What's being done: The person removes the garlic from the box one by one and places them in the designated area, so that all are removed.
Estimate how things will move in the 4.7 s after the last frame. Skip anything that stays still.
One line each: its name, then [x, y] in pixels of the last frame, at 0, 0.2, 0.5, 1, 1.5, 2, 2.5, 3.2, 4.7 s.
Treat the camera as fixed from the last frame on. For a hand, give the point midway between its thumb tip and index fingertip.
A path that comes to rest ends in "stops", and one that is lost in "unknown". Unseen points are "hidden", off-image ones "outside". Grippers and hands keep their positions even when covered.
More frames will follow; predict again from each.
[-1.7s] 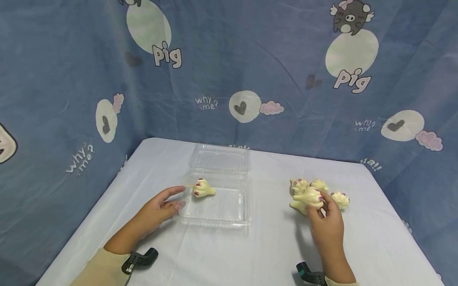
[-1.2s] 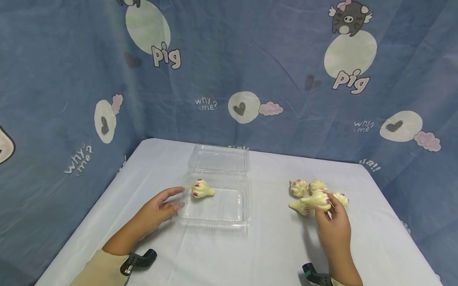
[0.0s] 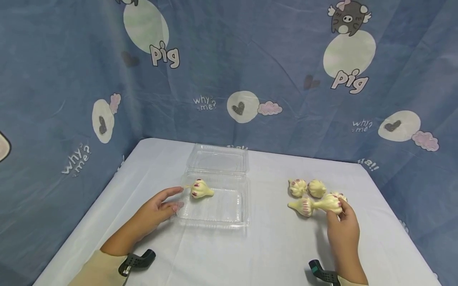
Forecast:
garlic bulb: [331, 203] [333, 204] [334, 205] [332, 208] [327, 208] [325, 208] stops
right hand: [327, 203] [329, 204] [330, 206] [326, 209] [317, 207] [315, 207] [317, 205] [325, 203] [270, 210]

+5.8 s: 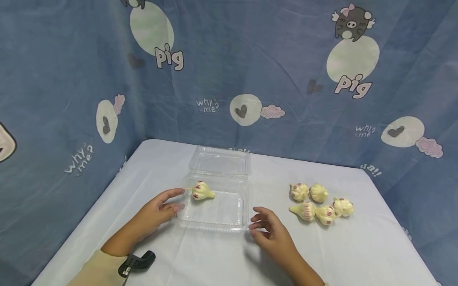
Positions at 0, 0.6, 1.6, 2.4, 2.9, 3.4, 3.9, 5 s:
right hand: [242, 218] [239, 207] [213, 196] [199, 190] [198, 187] [194, 189] [193, 190] [189, 194]

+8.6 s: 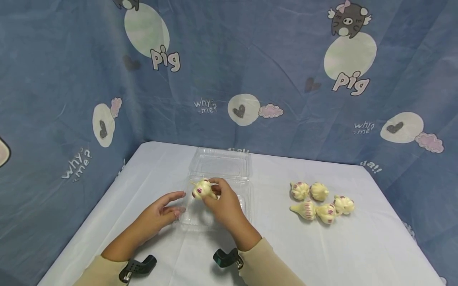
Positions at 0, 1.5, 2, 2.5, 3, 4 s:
garlic bulb: [203, 189] [218, 187] [232, 186] [257, 184] [280, 189] [324, 196]
right hand: [195, 188] [212, 187] [225, 185] [249, 185] [272, 190] [318, 197]

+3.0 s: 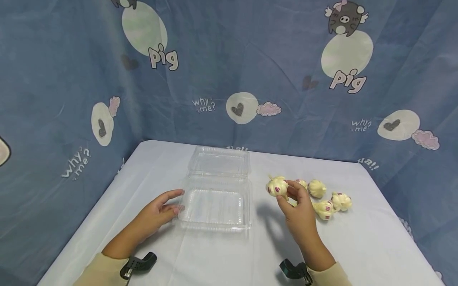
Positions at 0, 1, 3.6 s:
garlic bulb: [278, 187] [322, 193] [340, 210]
left hand: [173, 200] [173, 199] [174, 187]
right hand: [271, 188] [315, 194] [333, 186]

